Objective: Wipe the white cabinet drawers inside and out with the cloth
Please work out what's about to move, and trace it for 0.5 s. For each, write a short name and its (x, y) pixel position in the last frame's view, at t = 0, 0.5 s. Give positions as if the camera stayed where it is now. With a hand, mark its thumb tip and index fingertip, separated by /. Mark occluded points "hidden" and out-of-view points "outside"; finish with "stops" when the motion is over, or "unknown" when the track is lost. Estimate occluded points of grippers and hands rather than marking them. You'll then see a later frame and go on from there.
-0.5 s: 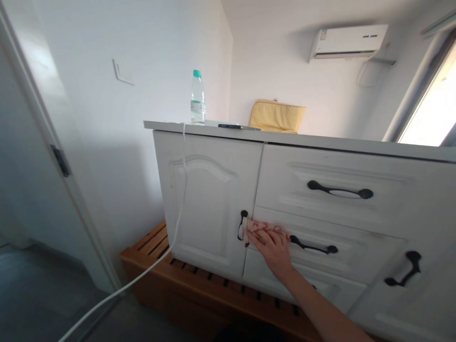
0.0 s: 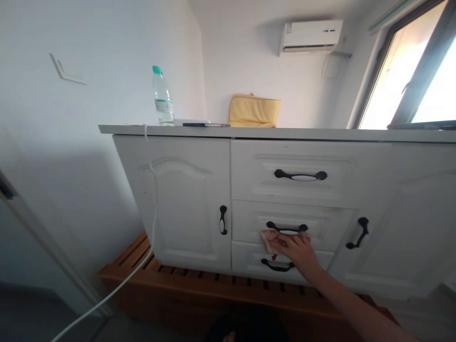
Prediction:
white cloth with red pattern: (274, 241) (325, 225)
right hand: (287, 244)/(272, 242) (341, 236)/(324, 231)

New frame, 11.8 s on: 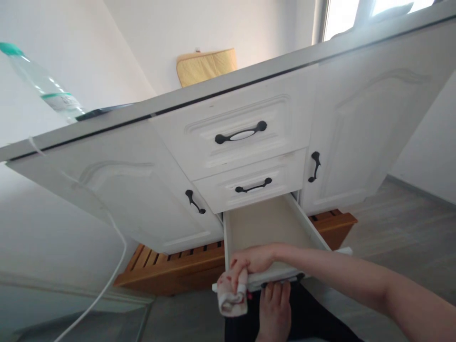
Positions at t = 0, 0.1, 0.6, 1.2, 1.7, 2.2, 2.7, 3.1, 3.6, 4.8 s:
white cloth with red pattern: (232, 294) (260, 286) (288, 243) (309, 211) (296, 204) (234, 217) (229, 226) (283, 206) (252, 216) (287, 219)
white drawer with black handle: (278, 277) (283, 276) (276, 267) (260, 216) stops
left hand: (283, 297)/(287, 283) (283, 296)/(286, 282) (281, 286)/(284, 271) (264, 233)/(265, 216) (243, 281)/(242, 265) (247, 277)/(243, 268) (247, 276)/(243, 268) (245, 278)/(242, 270) (249, 276)/(245, 268) (245, 279)/(242, 268)
right hand: (244, 282)/(242, 294) (269, 276)/(270, 289) unknown

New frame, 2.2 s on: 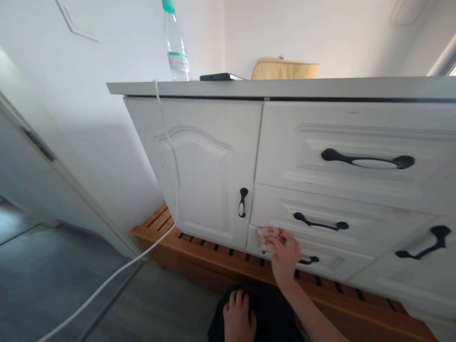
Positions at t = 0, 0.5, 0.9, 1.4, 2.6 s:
white cloth with red pattern: (269, 239) (257, 244) (332, 260) (294, 252) (326, 276)
right hand: (277, 249)/(266, 240) (257, 245)/(252, 246) (335, 266)/(323, 260) (295, 257)/(283, 250) (326, 281)/(310, 273)

